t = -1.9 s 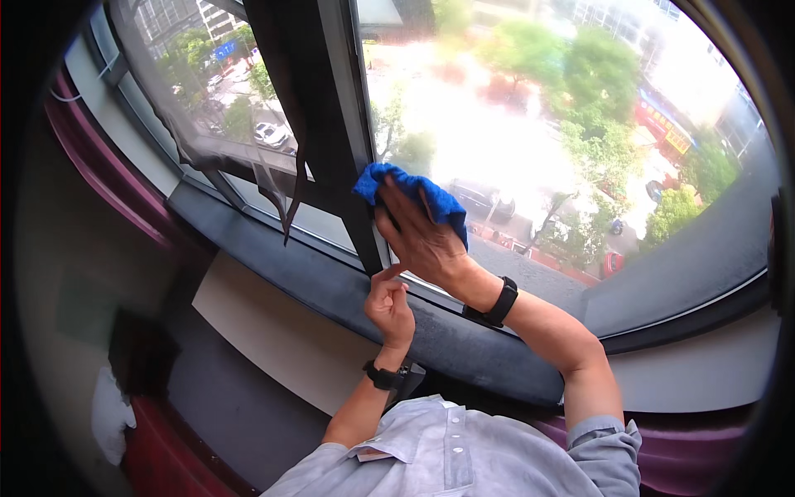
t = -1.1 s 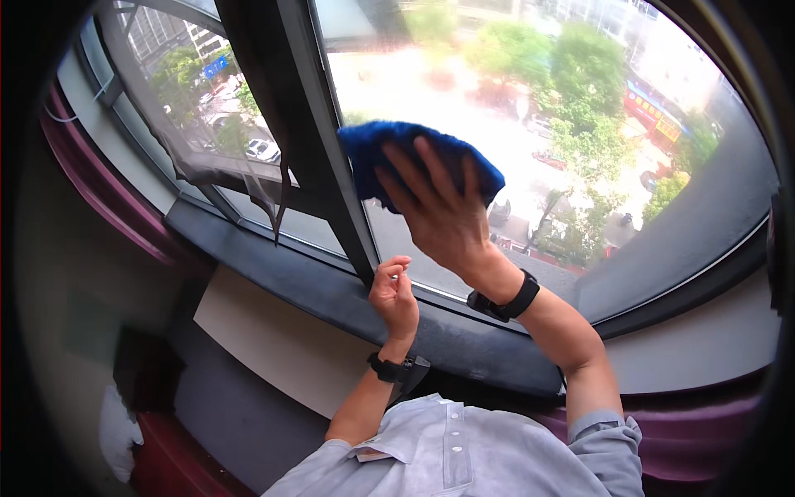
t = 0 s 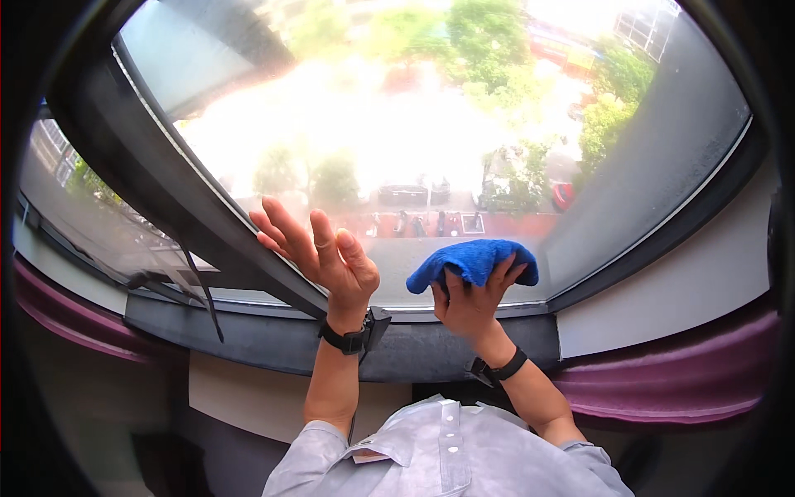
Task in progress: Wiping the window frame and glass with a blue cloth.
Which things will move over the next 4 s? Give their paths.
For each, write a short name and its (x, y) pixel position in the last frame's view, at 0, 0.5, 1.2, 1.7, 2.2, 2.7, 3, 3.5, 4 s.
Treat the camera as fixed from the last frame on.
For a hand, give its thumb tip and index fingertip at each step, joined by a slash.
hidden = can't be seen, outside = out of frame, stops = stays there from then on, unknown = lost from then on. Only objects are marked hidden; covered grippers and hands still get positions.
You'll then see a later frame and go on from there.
blue cleaning cloth: (472, 263) (611, 197) (646, 174) (652, 114) (560, 287) (532, 295) (505, 224) (537, 293) (519, 305)
left hand: (342, 235)/(316, 202) (340, 239)/(317, 209) (328, 232)/(302, 202) (323, 230)/(302, 204) (308, 236)/(294, 207) (312, 228)/(292, 204) (313, 226)/(289, 200) (315, 231)/(287, 213) (506, 321)/(506, 320)
right hand: (432, 284)/(435, 260) (572, 215)/(633, 179) (611, 184)/(674, 163) (644, 108)/(709, 84) (531, 287)/(566, 269) (510, 299)/(539, 288) (445, 253)/(469, 220) (513, 294)/(549, 284) (519, 310)/(544, 301)

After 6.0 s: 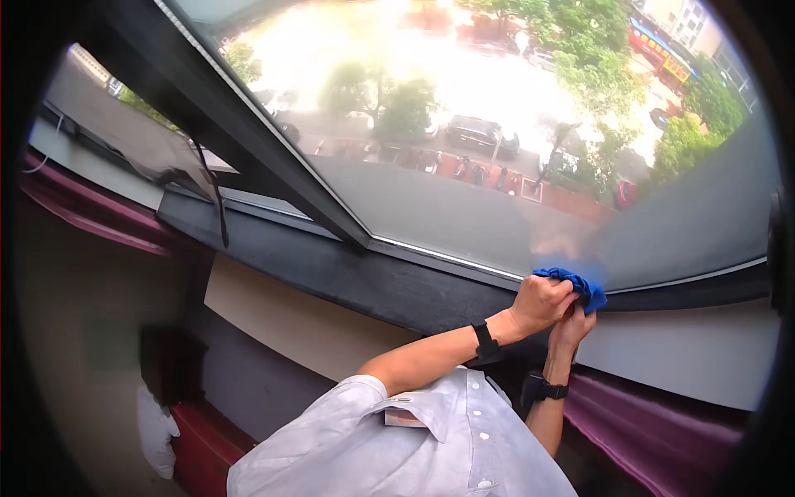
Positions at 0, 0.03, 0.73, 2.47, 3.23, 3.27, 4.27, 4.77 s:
blue cleaning cloth: (574, 285) (568, 286) (383, 190) (609, 138) (534, 234) (541, 230) (641, 251) (602, 218)
left hand: (575, 294)/(564, 293) (565, 293)/(555, 292) (371, 194)/(365, 191) (614, 171)/(634, 143) (506, 246)/(508, 238) (506, 243)/(508, 236) (518, 198)/(502, 218) (496, 211)/(488, 196)
right hand: (578, 296)/(582, 287) (571, 295)/(575, 286) (404, 234)/(411, 213) (641, 232)/(658, 223) (545, 253)/(565, 248) (542, 242)/(567, 239) (639, 244)/(676, 247) (528, 214)/(562, 177)

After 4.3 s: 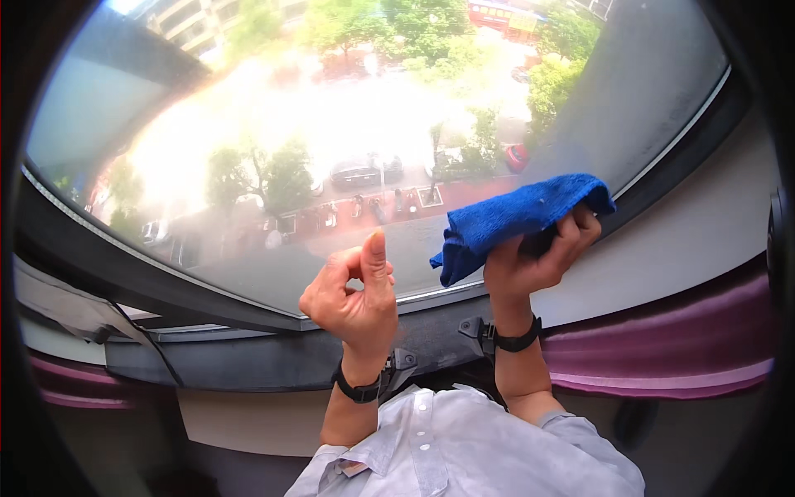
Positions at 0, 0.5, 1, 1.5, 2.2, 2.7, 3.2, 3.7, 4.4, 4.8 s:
blue cleaning cloth: (522, 219) (472, 210) (581, 189) (553, 239) (645, 171) (503, 276) (415, 302) (317, 334) (307, 278) (143, 168)
left hand: (382, 239)/(379, 261) (367, 263)/(351, 257) (357, 260)/(347, 257) (362, 268)/(357, 269) (366, 255)/(365, 261) (369, 256)/(369, 263) (297, 320)/(285, 310) (260, 379)/(245, 373) (315, 363)/(294, 354) (317, 358)/(299, 348)
right hand: (515, 214)/(554, 194) (401, 245)/(412, 200) (533, 207)/(579, 168) (511, 249)/(565, 227) (611, 173)/(630, 146) (495, 276)/(504, 262) (426, 291)/(421, 290) (318, 359)/(302, 347) (311, 307)/(292, 299) (146, 243)/(120, 226)

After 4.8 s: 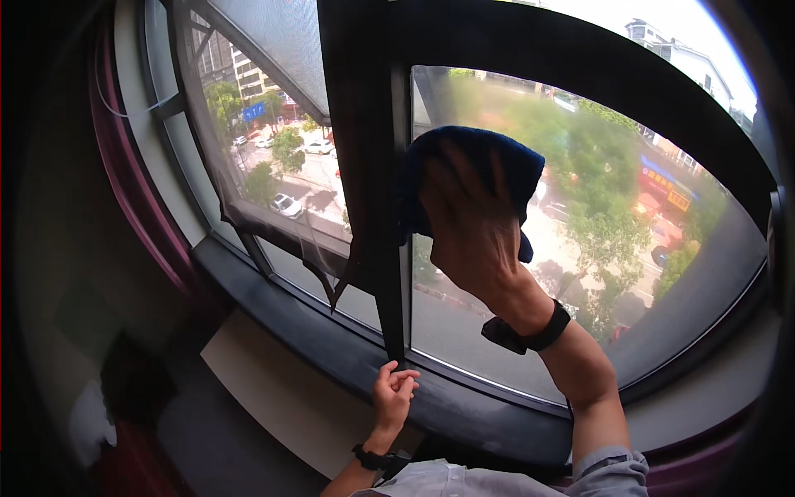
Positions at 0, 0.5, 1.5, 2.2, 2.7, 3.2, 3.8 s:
blue cleaning cloth: (470, 180) (570, 154) (598, 387) (536, 420) (490, 408) (421, 390) (451, 391)
left hand: (410, 377)/(400, 362) (449, 373)/(441, 356) (432, 402)/(426, 386) (406, 471)/(395, 455) (368, 486)/(355, 471) (316, 495)/(304, 477) outside/(195, 496)
right hand: (436, 214)/(428, 191) (535, 174)/(528, 140) (580, 392)/(609, 381) (556, 418)/(550, 400) (474, 414)/(484, 394) (409, 402)/(414, 379) (428, 403)/(446, 379)

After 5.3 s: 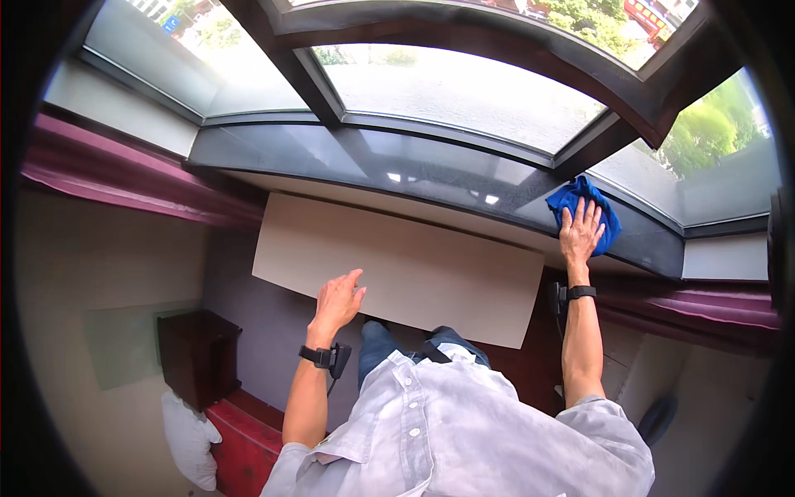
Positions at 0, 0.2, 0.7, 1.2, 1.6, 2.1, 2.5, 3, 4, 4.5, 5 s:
blue cleaning cloth: (584, 214) (519, 194) (328, 161) (480, 196) (483, 194) (473, 193) (496, 177) (511, 178) (506, 167) (485, 161) (360, 138)
left hand: (363, 290)/(359, 272) (355, 281)/(354, 263) (301, 192)/(300, 184) (358, 154)/(357, 144) (357, 152)/(355, 144) (353, 154)/(350, 147) (349, 156)/(347, 149) (379, 161)/(385, 152) (521, 187)/(538, 168) (493, 171)/(501, 157) (360, 147)/(365, 127)
right hand: (564, 210)/(583, 198) (492, 199)/(514, 179) (303, 186)/(308, 155) (460, 219)/(469, 188) (463, 184)/(492, 174) (505, 182)/(505, 170) (517, 168)/(529, 152) (530, 177)/(549, 165) (523, 174)/(547, 168) (500, 168)/(515, 156) (366, 143)/(375, 126)

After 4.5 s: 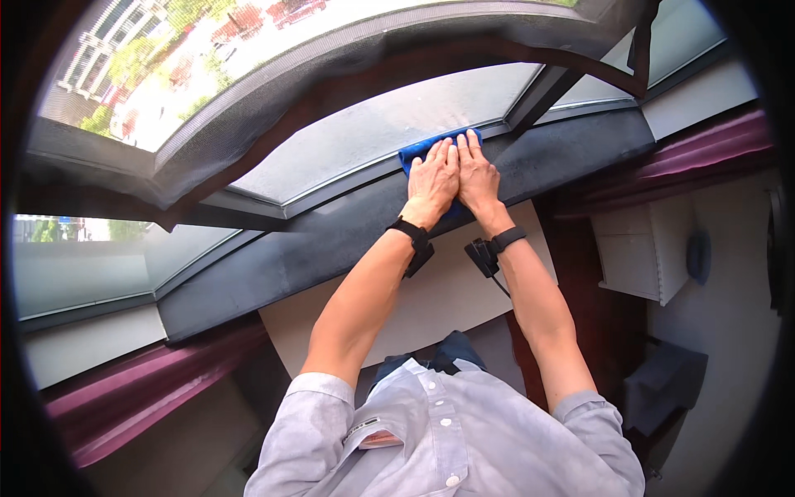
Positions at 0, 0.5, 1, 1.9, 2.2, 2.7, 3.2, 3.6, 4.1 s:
blue cleaning cloth: (437, 162) (308, 219) (384, 187) (329, 207) (297, 230) (306, 242) (300, 213) (366, 186) (474, 144)
left hand: (452, 167)/(450, 147) (314, 227)/(305, 204) (402, 188)/(394, 165) (340, 216)/(331, 196) (318, 238)/(304, 218) (330, 249)/(317, 232) (322, 223)/(302, 206) (387, 194)/(374, 176) (497, 157)/(495, 139)
right hand: (455, 158)/(460, 137) (318, 220)/(315, 198) (407, 182)/(406, 161) (345, 208)/(341, 186) (308, 225)/(294, 205) (320, 233)/(304, 218) (319, 224)/(310, 204) (398, 190)/(386, 168) (502, 151)/(502, 127)

